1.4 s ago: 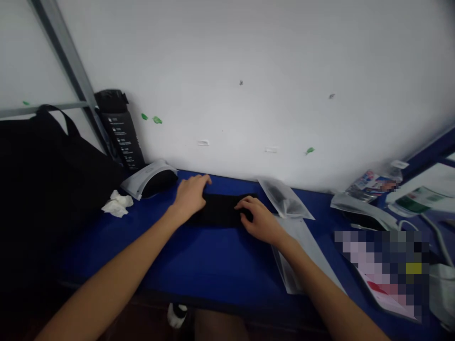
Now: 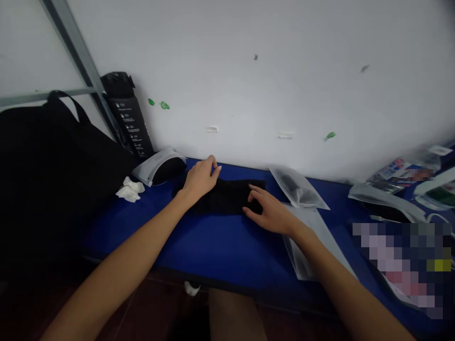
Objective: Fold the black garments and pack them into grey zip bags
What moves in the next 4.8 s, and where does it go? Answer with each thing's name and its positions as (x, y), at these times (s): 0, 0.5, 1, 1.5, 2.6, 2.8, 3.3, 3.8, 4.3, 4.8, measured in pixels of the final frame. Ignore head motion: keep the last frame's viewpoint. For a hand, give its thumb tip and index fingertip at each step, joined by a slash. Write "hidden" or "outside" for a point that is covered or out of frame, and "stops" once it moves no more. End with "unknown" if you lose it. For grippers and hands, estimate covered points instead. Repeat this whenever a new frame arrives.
black garment: (226, 197) (227, 195) (227, 194) (223, 205) (224, 214) (221, 213) (221, 215) (221, 214) (223, 209) (222, 209)
left hand: (221, 170)/(218, 171) (226, 181)/(233, 164) (230, 192)/(233, 186) (224, 197)/(228, 188) (234, 200)/(228, 180) (235, 206)/(227, 182) (242, 188)/(234, 180) (227, 186)/(229, 181) (225, 180)/(227, 180) (221, 179)/(221, 171)
right hand: (245, 208)/(249, 206) (241, 211)/(249, 209) (245, 209)/(251, 209) (243, 219)/(256, 240) (241, 201)/(240, 186) (240, 201)/(239, 186) (241, 203)/(235, 189) (242, 202)/(235, 188) (244, 193)/(239, 189) (250, 189)/(247, 179)

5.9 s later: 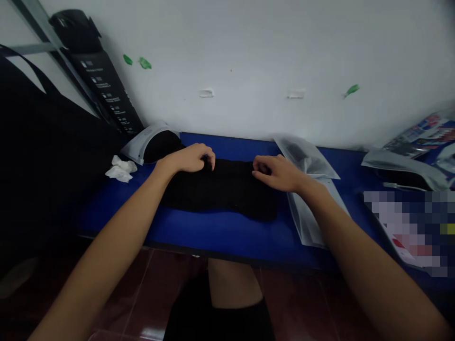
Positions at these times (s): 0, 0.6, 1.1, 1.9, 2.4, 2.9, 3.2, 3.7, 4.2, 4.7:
black garment: (222, 189) (226, 179) (221, 177) (221, 178) (228, 172) (229, 170) (229, 172) (226, 171) stops
left hand: (200, 164)/(213, 171) (213, 165)/(219, 165) (208, 167)/(212, 167) (209, 163)/(216, 159) (225, 204)/(224, 188) (225, 196)/(231, 189) (194, 189)/(218, 188) (196, 166)/(189, 169) (190, 161)/(185, 161) (187, 159)/(185, 159)
right hand: (255, 172)/(258, 173) (249, 181)/(255, 180) (261, 204)/(255, 198) (267, 201)/(258, 199) (261, 196)/(254, 195) (257, 187)/(256, 188) (263, 197)/(257, 192) (272, 171)/(263, 167) (272, 175)/(261, 168) (273, 173)/(264, 173)

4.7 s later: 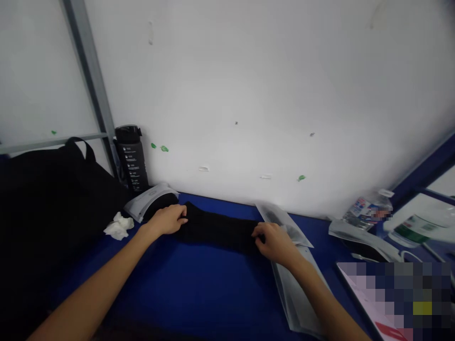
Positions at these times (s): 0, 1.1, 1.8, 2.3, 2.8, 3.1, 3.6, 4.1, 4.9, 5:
black garment: (218, 231) (218, 232) (217, 230) (232, 236) (233, 238) (229, 242) (224, 237) (219, 230) stops
left hand: (185, 219)/(183, 219) (189, 219)/(177, 213) (207, 210)/(207, 203) (234, 248)/(242, 233) (227, 238)/(233, 220) (226, 244)/(234, 228) (220, 235)/(221, 220) (211, 226)/(203, 216) (210, 228)/(207, 209) (211, 225)/(210, 206)
right hand: (260, 239)/(253, 238) (253, 231)/(240, 225) (221, 256)/(212, 236) (219, 262)/(209, 248) (218, 259)/(211, 250) (238, 238)/(233, 244) (229, 246)/(226, 246) (225, 252)/(216, 237) (226, 256)/(218, 245) (224, 258)/(216, 244)

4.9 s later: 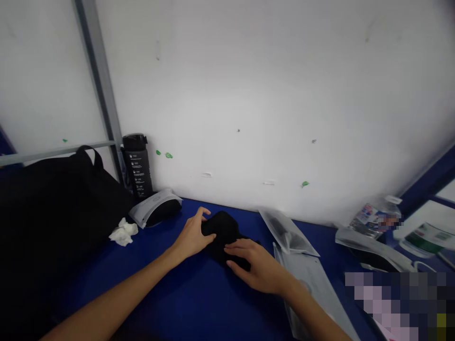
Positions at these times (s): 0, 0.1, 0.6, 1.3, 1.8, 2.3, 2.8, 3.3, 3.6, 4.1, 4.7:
black garment: (223, 235) (224, 233) (233, 241) (231, 246) (231, 246) (231, 246) (231, 245) (233, 244) (231, 245) (231, 248) (233, 249)
left hand: (213, 234)/(210, 215) (214, 231)/(214, 212) (223, 245)/(235, 232) (226, 261)/(240, 237) (233, 258)/(243, 232) (232, 267)/(244, 239) (232, 262)/(241, 237) (235, 257)/(243, 236) (231, 266)/(243, 241) (233, 281)/(243, 248) (224, 275)/(246, 254)
right hand: (230, 264)/(221, 252) (228, 265)/(220, 251) (225, 269)/(217, 260) (231, 272)/(226, 267) (238, 247)/(246, 263) (238, 250)/(246, 267) (237, 256)/(240, 267) (241, 259)/(244, 272) (245, 253)/(249, 265) (267, 253)/(265, 255) (279, 266)/(261, 257)

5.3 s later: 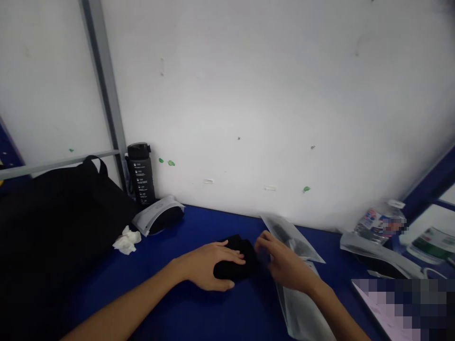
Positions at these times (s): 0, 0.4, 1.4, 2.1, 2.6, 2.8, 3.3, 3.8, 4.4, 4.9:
black garment: (237, 260) (237, 267) (234, 272) stops
translucent grey zip bag: (302, 301) (276, 279) (262, 250) (263, 249) (253, 244) (251, 242) (249, 243) stops
left hand: (233, 292)/(250, 264) (233, 276)/(255, 275) (234, 250)/(242, 246) (230, 244)/(235, 244) (227, 239)/(235, 241) (226, 236)/(231, 235) (226, 241)/(230, 241) (229, 242)/(230, 241) (227, 244)/(233, 237) (222, 242)/(232, 236)
right hand: (279, 266)/(258, 254) (269, 236)/(265, 234) (248, 249)/(240, 240) (247, 259)/(229, 245) (258, 245)/(250, 242) (256, 241)/(251, 243) (248, 243)/(242, 246) (252, 242)/(245, 243) (246, 244)/(239, 245) (250, 249)/(237, 243)

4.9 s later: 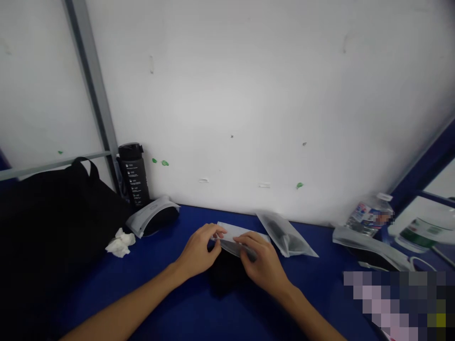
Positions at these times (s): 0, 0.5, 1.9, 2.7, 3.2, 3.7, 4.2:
black garment: (229, 271) (229, 271) (229, 264) (234, 260) (234, 261) (236, 266) (223, 267)
translucent grey zip bag: (239, 240) (235, 238) (228, 227) (221, 221) (222, 221) (224, 223) (241, 239)
left hand: (217, 241)/(227, 234) (214, 237)/(223, 238) (210, 231)/(218, 231) (206, 229)/(216, 224) (207, 227)/(216, 224) (205, 230)/(215, 225) (219, 246)/(224, 248)
right hand: (244, 247)/(232, 241) (253, 245)/(241, 240) (243, 281)/(221, 258) (252, 269)/(226, 241) (255, 272)/(226, 244) (252, 265)/(229, 245) (231, 273)/(211, 259)

